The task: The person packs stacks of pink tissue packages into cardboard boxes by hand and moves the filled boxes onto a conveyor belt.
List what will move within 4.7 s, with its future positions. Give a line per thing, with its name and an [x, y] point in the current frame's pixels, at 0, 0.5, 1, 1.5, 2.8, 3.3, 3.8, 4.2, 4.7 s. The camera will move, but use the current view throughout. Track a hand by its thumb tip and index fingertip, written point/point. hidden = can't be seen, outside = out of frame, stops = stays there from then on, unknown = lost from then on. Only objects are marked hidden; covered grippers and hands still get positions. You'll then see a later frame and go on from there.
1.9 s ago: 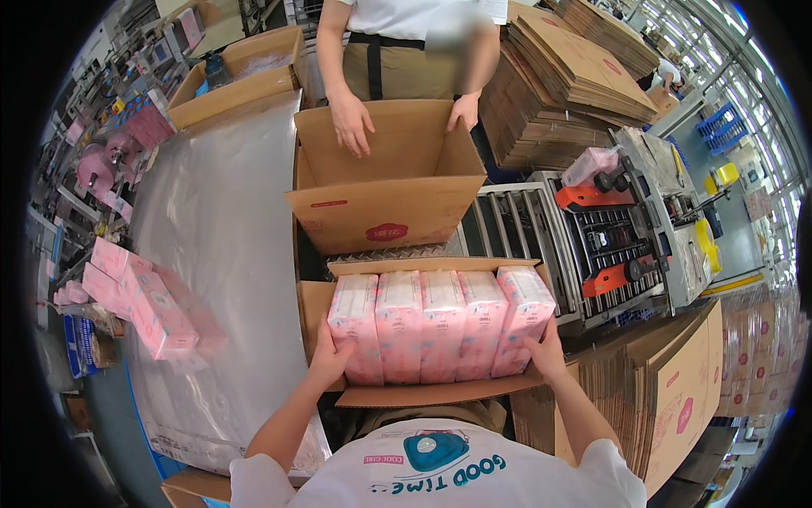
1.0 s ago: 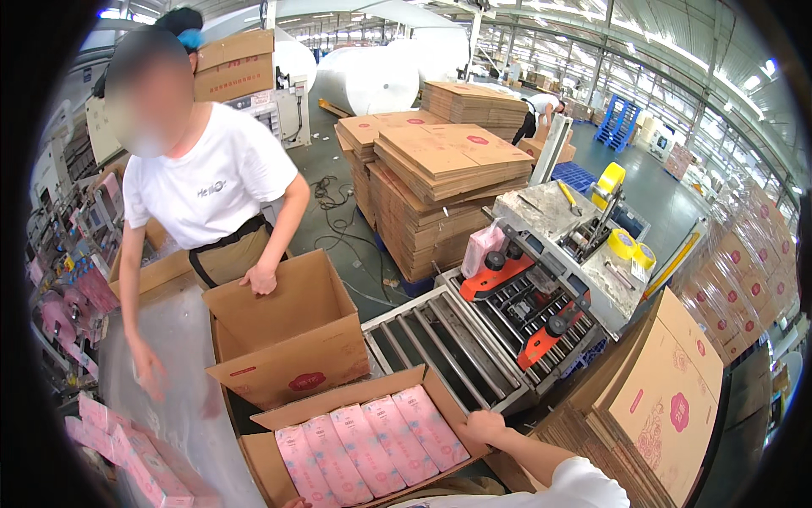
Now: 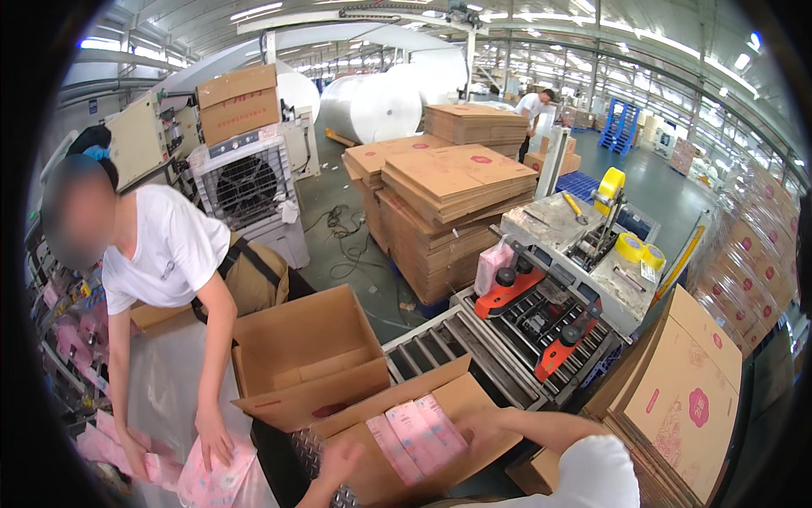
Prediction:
cardboard box with pink logo: [412, 442] [411, 437] [476, 335] [513, 305] [548, 327] hidden hidden hidden hidden
cardboard box with pink logo: [685, 391] [685, 391] [685, 391] [685, 391] [712, 371] [589, 400] [402, 449] [406, 460] [413, 448]
left hand: [360, 446]/[353, 440] [353, 471]/[326, 463] [427, 386]/[394, 383] [474, 349]/[449, 338] outside [375, 476]/[346, 442] [346, 491]/[332, 490] [327, 470]/[314, 472] [340, 456]/[318, 432]
right hand: [474, 460]/[453, 438] [474, 416]/[490, 418] [465, 358]/[472, 331] [507, 319]/[516, 298] [712, 388]/[712, 393] unknown

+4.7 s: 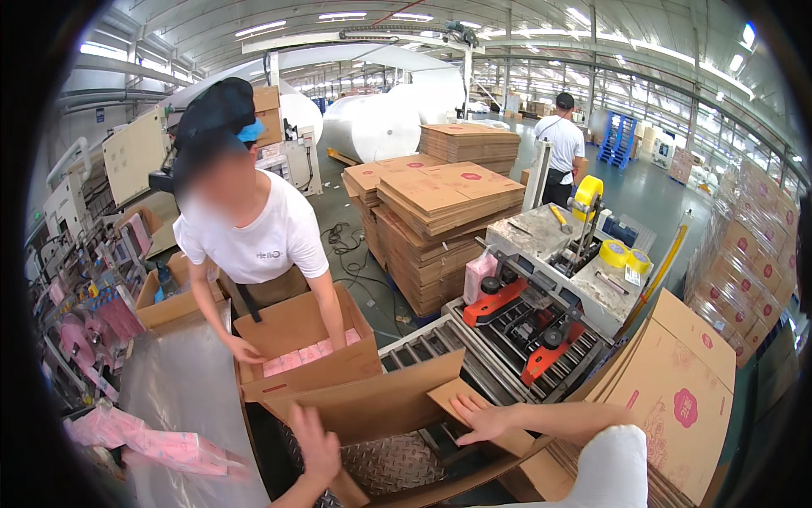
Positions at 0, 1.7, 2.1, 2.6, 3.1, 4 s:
cardboard box with pink logo: [400, 438] [367, 414] [372, 428] [388, 421] [355, 451] [320, 457]
left hand: [329, 435]/[310, 411] [288, 465]/[295, 460] [304, 468]/[305, 462] [320, 479]/[320, 486] outside [174, 482]/[167, 480]
right hand: [458, 438]/[452, 401] [459, 377]/[453, 381] [402, 466]/[382, 432] [483, 369]/[474, 368] [420, 400]/[415, 397] [415, 409]/[429, 392]

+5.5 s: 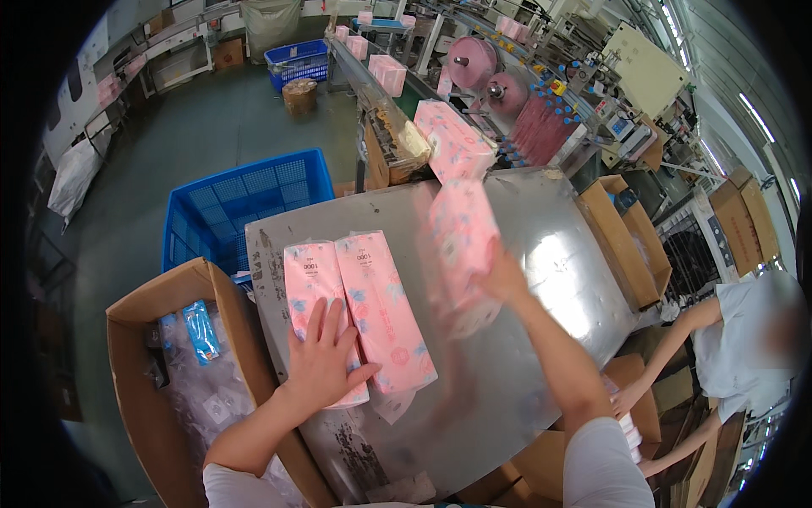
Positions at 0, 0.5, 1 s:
pink tissue pack: [464, 254] [439, 312] [439, 312]
pink tissue pack: [453, 142] [479, 200] [485, 310]
left hand: [376, 370]/[352, 333] [379, 368]/[353, 328] [337, 334]/[322, 293]
right hand: [472, 282]/[493, 245] [490, 233]/[511, 195] [503, 332]/[520, 282]

